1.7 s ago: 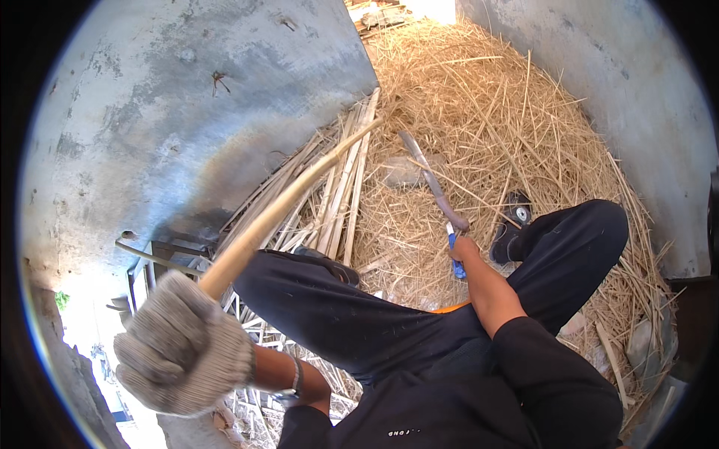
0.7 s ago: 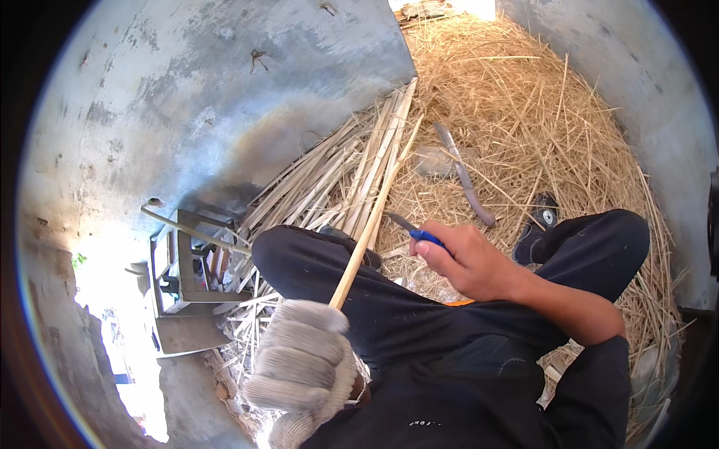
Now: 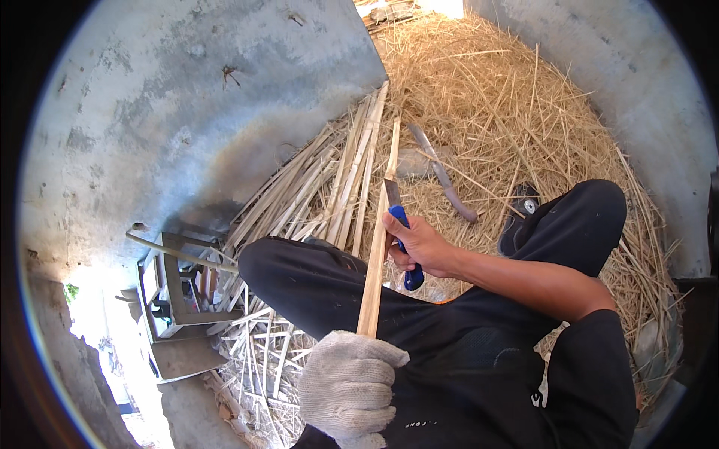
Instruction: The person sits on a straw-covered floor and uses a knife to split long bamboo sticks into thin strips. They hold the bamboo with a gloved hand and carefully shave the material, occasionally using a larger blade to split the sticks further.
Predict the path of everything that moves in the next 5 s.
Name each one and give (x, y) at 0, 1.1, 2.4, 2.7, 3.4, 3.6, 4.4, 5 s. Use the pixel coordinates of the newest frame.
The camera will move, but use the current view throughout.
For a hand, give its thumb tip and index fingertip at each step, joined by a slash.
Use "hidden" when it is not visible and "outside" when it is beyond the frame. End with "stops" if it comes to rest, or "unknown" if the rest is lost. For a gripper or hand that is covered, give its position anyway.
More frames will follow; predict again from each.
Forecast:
long bamboo stick: (379, 247) (400, 139) (369, 173) (368, 184) (408, 194) (430, 217) (311, 317) (266, 291)
blue utility knife: (402, 230) (449, 166) (473, 162) (427, 218) (438, 149) (486, 113) (433, 204) (428, 216)
left hand: (393, 441)/(395, 409) (239, 271)/(198, 219) (352, 284)/(378, 275) (355, 270)/(382, 262) (388, 328)/(337, 236) (393, 428)/(387, 375) (256, 395)/(274, 357) (131, 378)/(192, 365)
right hand: (387, 212)/(386, 243) (422, 201)/(394, 158) (441, 137)/(433, 118) (411, 235)/(418, 214) (412, 132)/(413, 160) (470, 91)/(458, 107) (410, 201)/(426, 212) (416, 228)/(416, 225)

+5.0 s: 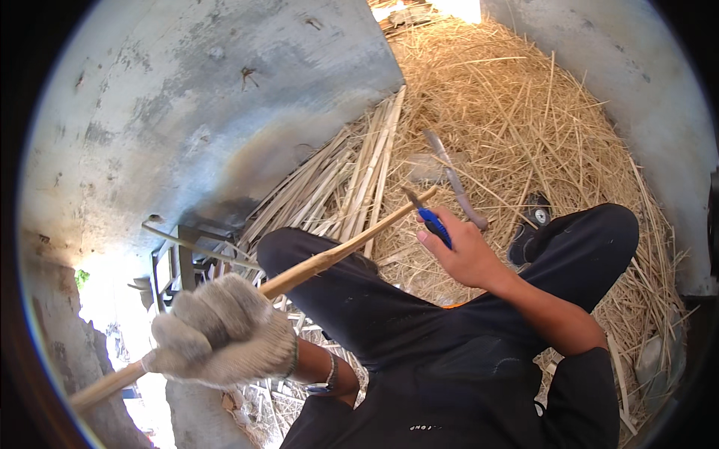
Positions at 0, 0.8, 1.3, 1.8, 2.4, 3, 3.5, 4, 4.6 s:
long bamboo stick: (275, 287) (384, 288) (425, 191) (405, 173) (380, 177) (373, 193) (378, 206) (372, 209) (366, 210)
blue utility knife: (434, 223) (447, 172) (506, 89) (467, 110) (411, 231) (403, 248) (485, 71) (404, 255) (400, 271)
left hand: (145, 360)/(203, 350) (370, 295)/(410, 272) (456, 434)/(492, 383) (385, 288)/(404, 312) (346, 253)/(380, 270) (350, 264)/(383, 270) (350, 300)/(389, 314) (342, 282)/(377, 299) (336, 287)/(371, 302)
right hand: (421, 235)/(423, 232) (426, 169)/(425, 181) (486, 72)/(473, 87) (450, 121)/(432, 124) (398, 254)/(415, 222) (395, 272)/(418, 243) (470, 87)/(476, 109) (391, 276)/(417, 242) (389, 296)/(415, 266)

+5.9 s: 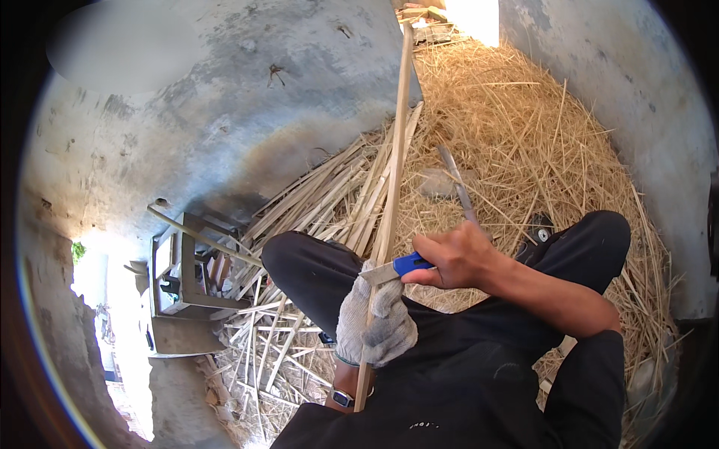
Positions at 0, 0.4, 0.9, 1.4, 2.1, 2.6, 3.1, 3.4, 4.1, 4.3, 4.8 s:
long bamboo stick: (390, 216) (395, 215) (403, 215) (404, 226) (403, 234) (441, 242) (430, 212) (433, 191) (431, 184) (423, 210) (411, 240)
blue utility knife: (413, 264) (485, 117) (429, 240) (475, 185) (435, 211) (541, 83) (470, 163) (461, 200) (472, 201) (461, 195) (443, 185)
left hand: (358, 267)/(376, 304) (361, 280)/(384, 319) (364, 288)/(383, 328) (368, 330)/(404, 343) (371, 318)/(397, 335) (385, 337)/(403, 359) (390, 308)/(423, 324) (418, 280)/(435, 265) (415, 281)/(423, 276) (402, 298)/(419, 294) (393, 289)/(415, 299)
right hand: (402, 282)/(428, 255) (473, 141)/(479, 157) (421, 247)/(449, 223) (477, 192)/(481, 191) (429, 218)/(454, 195) (522, 87)/(528, 117) (450, 164)/(439, 181) (434, 208)/(429, 212) (449, 203)/(467, 202) (454, 191)/(470, 194) (445, 167)/(461, 178)

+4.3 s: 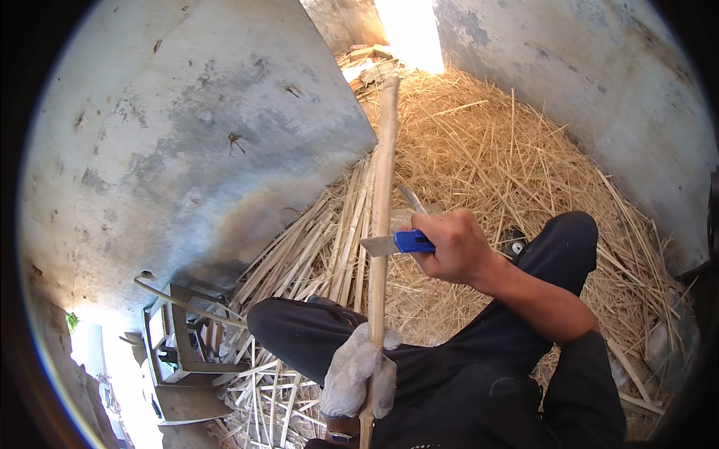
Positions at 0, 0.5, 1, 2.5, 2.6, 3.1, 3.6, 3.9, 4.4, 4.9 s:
long bamboo stick: (379, 264) (373, 292) (341, 299) (363, 296) (369, 295) (373, 299) (384, 297) (387, 304) (399, 301) (350, 313)
blue utility knife: (413, 241) (402, 240) (412, 225) (394, 257) (401, 256) (419, 188) (429, 189) (424, 191) (446, 180) (408, 222)
left hand: (372, 346)/(391, 338) (364, 339)/(388, 344) (339, 353)/(361, 355) (356, 350)/(380, 346) (361, 349)/(385, 346) (364, 338)/(389, 338) (374, 345)/(394, 344) (377, 357)/(399, 355) (386, 348)/(407, 351) (342, 329)/(366, 333)
right hand: (406, 239)/(422, 239) (398, 216)/(415, 223) (413, 203)/(417, 209) (398, 250)/(395, 247) (403, 249)/(401, 246) (413, 179)/(423, 195) (410, 204)/(422, 207) (426, 188)/(430, 193) (413, 191)/(433, 198) (404, 227)/(419, 227)

